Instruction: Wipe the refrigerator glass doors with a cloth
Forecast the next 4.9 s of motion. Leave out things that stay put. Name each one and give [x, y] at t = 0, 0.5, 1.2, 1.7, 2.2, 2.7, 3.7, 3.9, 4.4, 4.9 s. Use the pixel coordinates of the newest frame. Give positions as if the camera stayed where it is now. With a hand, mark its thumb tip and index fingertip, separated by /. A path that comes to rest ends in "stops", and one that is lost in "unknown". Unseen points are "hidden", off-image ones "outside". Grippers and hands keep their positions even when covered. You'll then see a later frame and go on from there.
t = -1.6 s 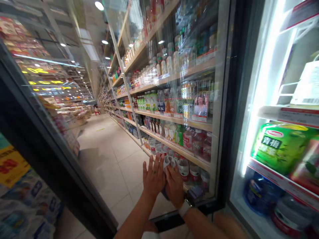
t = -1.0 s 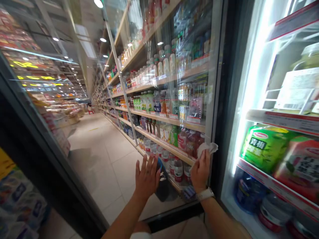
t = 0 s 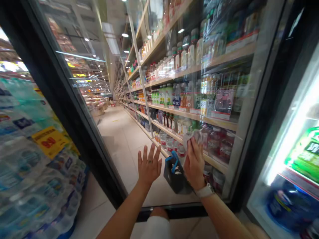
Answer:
white cleaning cloth: [192, 139] [165, 174] [175, 152] [169, 164] [175, 155] [189, 150] [206, 139] [192, 147] [176, 154] [187, 144]
right hand: [188, 155]/[186, 142] [172, 183]/[162, 180] [178, 164]/[168, 156] [176, 174]/[165, 170] [178, 167]/[168, 160] [190, 164]/[183, 154] [199, 155]/[199, 143] [189, 159]/[188, 148] [182, 165]/[173, 156] [186, 157]/[188, 144]

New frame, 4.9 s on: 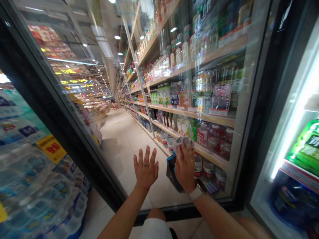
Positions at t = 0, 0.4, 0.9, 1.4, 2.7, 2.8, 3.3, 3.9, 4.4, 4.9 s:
white cleaning cloth: [183, 144] [164, 154] [205, 140] [164, 157] [206, 138] [222, 135] [161, 162] [225, 132] [185, 147] [225, 131]
left hand: [156, 161]/[154, 152] [155, 161]/[154, 151] [156, 160]/[155, 151] [155, 161]/[153, 151] [155, 161]/[151, 152] [155, 161]/[151, 151] [154, 163]/[151, 151] [169, 154]/[165, 144] [171, 150]/[169, 138] [170, 149]/[170, 138]
right hand: [182, 157]/[182, 145] [174, 164]/[162, 155] [197, 155]/[199, 142] [171, 167]/[161, 160] [200, 153]/[199, 140] [210, 150]/[216, 136] [167, 174]/[155, 165] [218, 148]/[223, 134] [185, 161]/[183, 150] [216, 147]/[222, 133]

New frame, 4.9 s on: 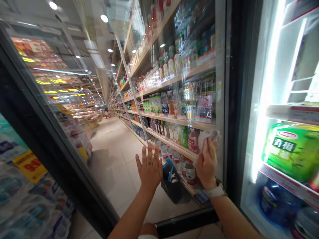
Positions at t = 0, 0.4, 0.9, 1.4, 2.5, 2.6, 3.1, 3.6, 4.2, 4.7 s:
white cleaning cloth: [207, 138] [190, 142] [190, 145] [218, 142] [224, 144] [219, 146] [161, 162] [172, 141] [152, 176] [161, 147]
left hand: [159, 159]/[157, 148] [159, 158]/[157, 147] [159, 158]/[157, 147] [160, 159]/[157, 148] [159, 158]/[157, 148] [159, 158]/[157, 147] [152, 164]/[153, 152] [141, 164]/[136, 151] [142, 167]/[136, 151] [140, 163]/[137, 152]
right hand: [201, 154]/[204, 140] [185, 157]/[187, 145] [190, 159]/[186, 148] [207, 154]/[215, 142] [217, 157]/[221, 145] [211, 159]/[216, 147] [165, 175]/[156, 166] [170, 158]/[167, 145] [155, 188]/[143, 183] [163, 161]/[157, 149]

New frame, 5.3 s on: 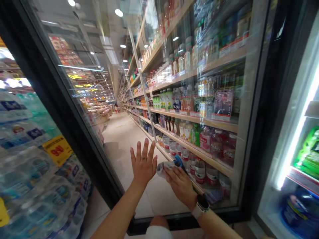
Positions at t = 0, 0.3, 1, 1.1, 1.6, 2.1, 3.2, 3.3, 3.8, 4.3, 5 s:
white cleaning cloth: [165, 169] [183, 143] [167, 160] [172, 151] [164, 170] [175, 147] [172, 147] [180, 142] [166, 168] [186, 143] [167, 174]
right hand: [172, 179]/[162, 170] [178, 159]/[182, 144] [175, 170]/[165, 161] [176, 163]/[169, 152] [169, 181]/[159, 175] [178, 161]/[170, 149] [178, 162]/[170, 152] [180, 157]/[176, 145] [172, 179]/[161, 171] [187, 158]/[180, 146] [175, 185]/[164, 178]

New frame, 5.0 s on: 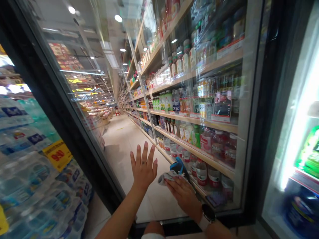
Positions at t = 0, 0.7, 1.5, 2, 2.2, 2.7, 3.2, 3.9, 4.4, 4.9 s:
white cleaning cloth: [167, 177] [192, 145] [188, 148] [194, 145] [183, 161] [187, 145] [191, 152] [194, 142] [194, 168] [202, 145]
left hand: [155, 158]/[153, 148] [154, 159]/[153, 148] [154, 158]/[153, 148] [170, 163]/[169, 150] [176, 161]/[175, 149] stops
right hand: [176, 188]/[164, 181] [186, 158]/[187, 146] [191, 164]/[183, 152] [192, 160]/[191, 148] [188, 172]/[179, 162] [190, 160]/[184, 147] [192, 166]/[186, 154] [196, 157]/[188, 144] [199, 177]/[188, 169] [200, 158]/[197, 146]

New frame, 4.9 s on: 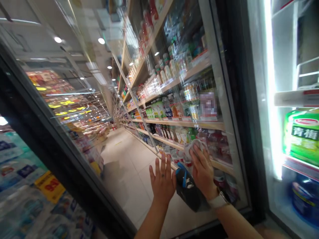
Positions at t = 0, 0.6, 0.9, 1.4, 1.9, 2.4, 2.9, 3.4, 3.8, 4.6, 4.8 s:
white cleaning cloth: [195, 149] [203, 157] [201, 159] [207, 133] [213, 157] [218, 129] [222, 158] [228, 129] [233, 137] [205, 133] [199, 142]
left hand: [172, 170]/[168, 159] [172, 169]/[168, 158] [173, 169]/[168, 158] [187, 164]/[183, 151] [186, 163]/[182, 150] [187, 165]/[183, 151] [186, 163]/[183, 150] [187, 164]/[183, 150] [186, 164]/[182, 151] [161, 165]/[156, 154] [157, 164]/[151, 152]
right hand: [195, 162]/[189, 150] [204, 169]/[198, 160] [203, 170]/[195, 161] [204, 149]/[204, 135] [211, 169]/[210, 159] [211, 143]/[215, 128] [219, 170]/[220, 159] [220, 143]/[226, 128] [226, 150]/[231, 136] [201, 149]/[204, 134] [194, 158]/[193, 145]

